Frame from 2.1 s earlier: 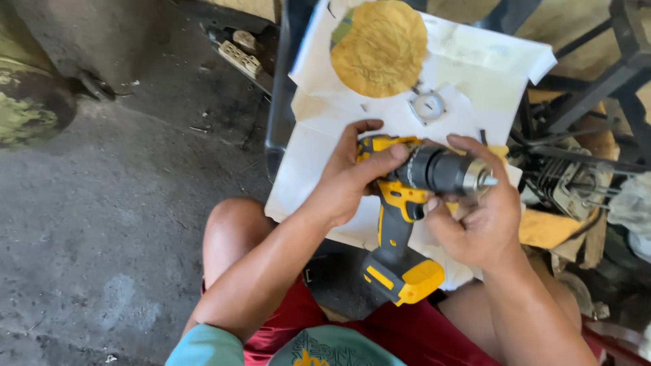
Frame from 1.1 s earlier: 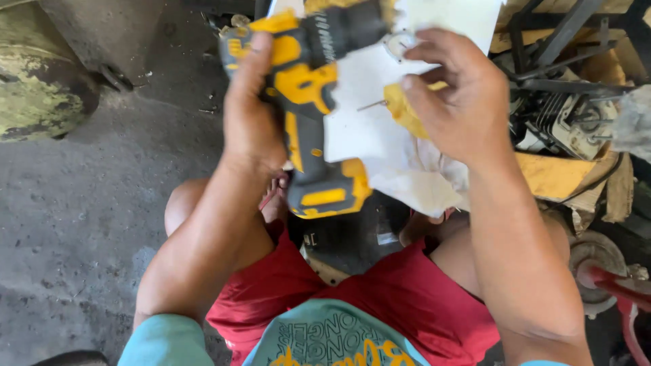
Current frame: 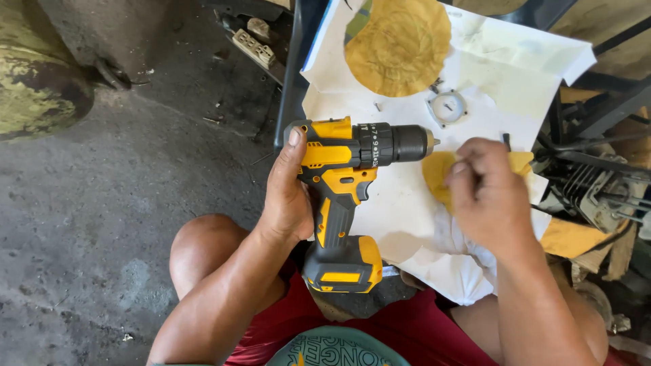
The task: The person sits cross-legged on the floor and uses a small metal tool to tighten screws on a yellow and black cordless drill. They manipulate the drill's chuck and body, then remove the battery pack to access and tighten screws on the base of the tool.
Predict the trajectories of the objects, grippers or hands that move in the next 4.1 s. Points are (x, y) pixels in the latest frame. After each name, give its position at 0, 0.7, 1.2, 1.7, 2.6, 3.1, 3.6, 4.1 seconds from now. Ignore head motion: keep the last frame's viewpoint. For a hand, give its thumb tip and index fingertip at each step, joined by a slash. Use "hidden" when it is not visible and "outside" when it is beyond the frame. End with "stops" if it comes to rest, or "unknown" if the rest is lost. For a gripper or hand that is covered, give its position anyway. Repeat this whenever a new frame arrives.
yellow and black cordless drill: (343, 189) (385, 190) (385, 170) (372, 191) (372, 194) (364, 195) (365, 194) (372, 194)
small metal hex key: (434, 180) (491, 189) (446, 149) (421, 151) (409, 146) hidden hidden hidden
left hand: (299, 133)/(342, 123) (379, 138)/(362, 149) (402, 135)/(389, 125) (413, 159)/(414, 155) (405, 163)/(409, 157) (404, 163)/(402, 160) (397, 164)/(394, 160) (405, 161)/(398, 162)
right hand: (464, 165)/(458, 160) (482, 188)/(486, 162) (456, 152)/(439, 146) (429, 151)/(424, 152) (432, 163)/(428, 168) (414, 143)/(450, 165) (411, 158)/(428, 159) (425, 162)/(435, 169)

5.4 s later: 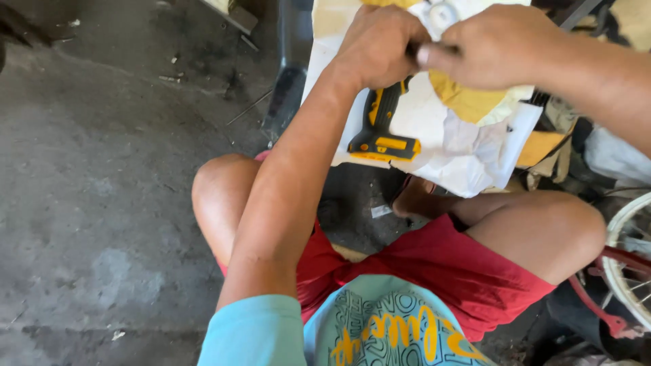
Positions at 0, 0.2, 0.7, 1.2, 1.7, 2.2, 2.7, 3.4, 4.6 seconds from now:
yellow and black cordless drill: (384, 104) (379, 102) (377, 103) (379, 102) (376, 105) (382, 99) (396, 73) (384, 43) (383, 76)
small metal hex key: hidden hidden hidden hidden (423, 57) (443, 43) (481, 13) (369, 11) (357, 37)
left hand: (425, 60)/(415, 61) (417, 60)/(406, 59) (418, 66)/(417, 60) (409, 65)/(402, 57) (417, 65)/(418, 58) (409, 70)/(413, 62) (437, 36)/(431, 34) (347, 9)/outside (364, 41)/(367, 33)
right hand: (429, 47)/(448, 66) (448, 60)/(444, 68) (433, 51)/(448, 63) (423, 58)/(436, 55) (435, 60)/(443, 42) (460, 36)/(456, 39) (501, 11)/(497, 10) (381, 1)/outside (396, 26)/(391, 28)

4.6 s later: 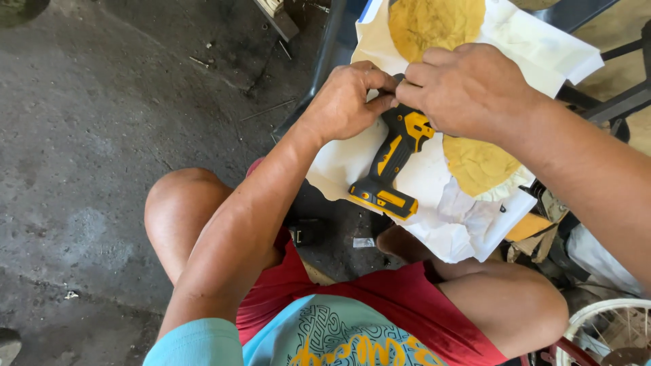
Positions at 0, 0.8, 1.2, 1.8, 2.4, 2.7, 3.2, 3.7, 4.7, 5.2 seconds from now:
yellow and black cordless drill: (403, 140) (421, 122) (412, 139) (402, 144) stops
left hand: (395, 99)/(399, 93) (402, 94)/(401, 91) (393, 101)/(391, 97) (394, 99)/(387, 101) (391, 98)/(382, 97) (395, 99)/(385, 98) (394, 99)/(396, 98) (393, 100)/(390, 100) (401, 101)/(399, 100) (401, 101)/(382, 104)
right hand: (427, 95)/(422, 96) (420, 93)/(423, 92) (422, 99)/(414, 107) (401, 102)/(403, 111) (406, 91)/(418, 111) (398, 90)/(427, 114) (422, 94)/(428, 98) (417, 94)/(431, 103) (409, 100)/(421, 91) (419, 98)/(423, 98)

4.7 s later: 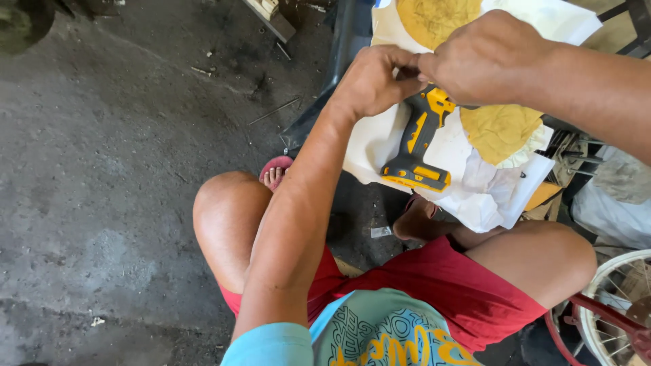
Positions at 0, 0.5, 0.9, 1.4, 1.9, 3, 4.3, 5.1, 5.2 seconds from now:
yellow and black cordless drill: (426, 117) (421, 121) (424, 123) (420, 124) (420, 125) (412, 135) stops
small metal hex key: hidden hidden hidden hidden hidden (427, 80) (424, 58) (518, 80) (530, 80)
left hand: (423, 82)/(419, 81) (421, 82)/(403, 87) (417, 85)/(408, 84) (422, 86)/(420, 82) (423, 87)/(419, 76) (431, 80)/(433, 70) (423, 61)/(423, 60) (514, 76)/(518, 72) (526, 82)/(525, 78)
right hand: (430, 79)/(438, 70) (438, 77)/(441, 77) (440, 76)/(440, 82) (443, 76)/(443, 76) (436, 75)/(439, 80) (531, 116)/(528, 105) (520, 115)/(516, 103) (540, 106)/(546, 87) (532, 109)/(542, 84)

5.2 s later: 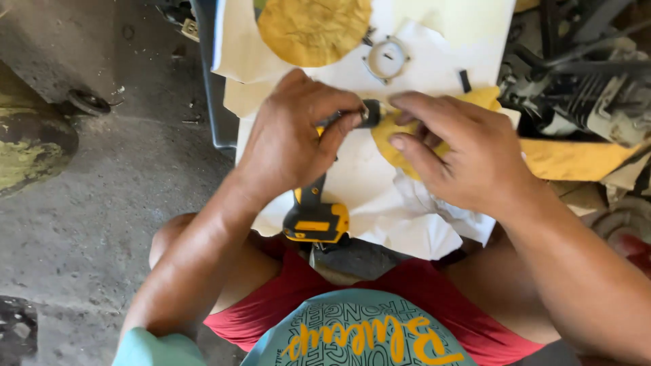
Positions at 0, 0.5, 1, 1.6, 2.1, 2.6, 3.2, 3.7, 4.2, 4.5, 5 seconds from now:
yellow and black cordless drill: (313, 173) (313, 173) (309, 154) (299, 148) (301, 152) (290, 148) (286, 164) (289, 159) (290, 161) (291, 161) (286, 164)
small metal hex key: (364, 112) (401, 128) hidden hidden hidden hidden hidden hidden hidden hidden hidden
left hand: (358, 116)/(357, 110) (395, 130)/(394, 128) (367, 255)/(346, 207) (350, 237)/(340, 212) (342, 244)/(330, 215) (331, 253)/(325, 215) (313, 179)/(284, 171) (306, 180)/(282, 174) (312, 179)/(292, 174) (316, 177)/(290, 174) (312, 184)/(287, 173)
right hand: (396, 137)/(395, 104) (408, 135)/(403, 117) (410, 156)/(385, 143) (341, 228)/(347, 212) (342, 233)/(342, 211) (341, 143)/(333, 122) (319, 161)/(324, 141) (318, 165)/(331, 149) (323, 162)/(335, 149) (328, 162)/(337, 149) (325, 152)/(328, 156)

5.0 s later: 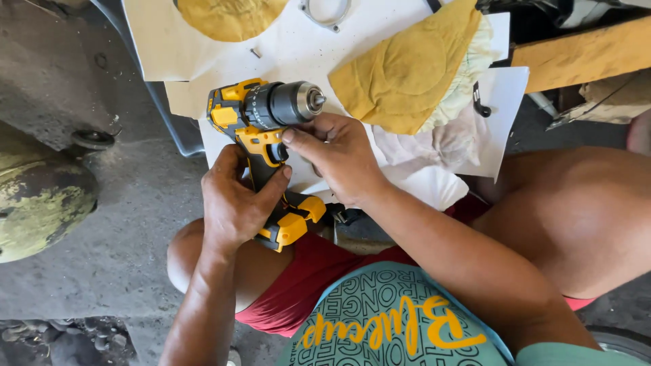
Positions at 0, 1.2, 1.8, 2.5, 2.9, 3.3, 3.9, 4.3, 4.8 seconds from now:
yellow and black cordless drill: (263, 153) (264, 155) (270, 151) (253, 161) (256, 157) (267, 154) (250, 167) (258, 187) (257, 181)
left hand: (283, 170)/(256, 165) (283, 174)/(258, 163) (290, 171)/(254, 163) (265, 175)/(254, 161) (271, 173)/(255, 161) (277, 174)/(259, 160) (235, 159)/(253, 153) (245, 165)/(260, 165) (235, 155)/(275, 167)
right hand: (278, 133)/(287, 135) (278, 146)/(284, 141) (293, 134)/(293, 140) (259, 157)/(267, 149) (260, 159)/(268, 143) (253, 158)/(278, 134) (247, 148)/(261, 164) (248, 171)/(256, 169) (245, 199)/(277, 178)

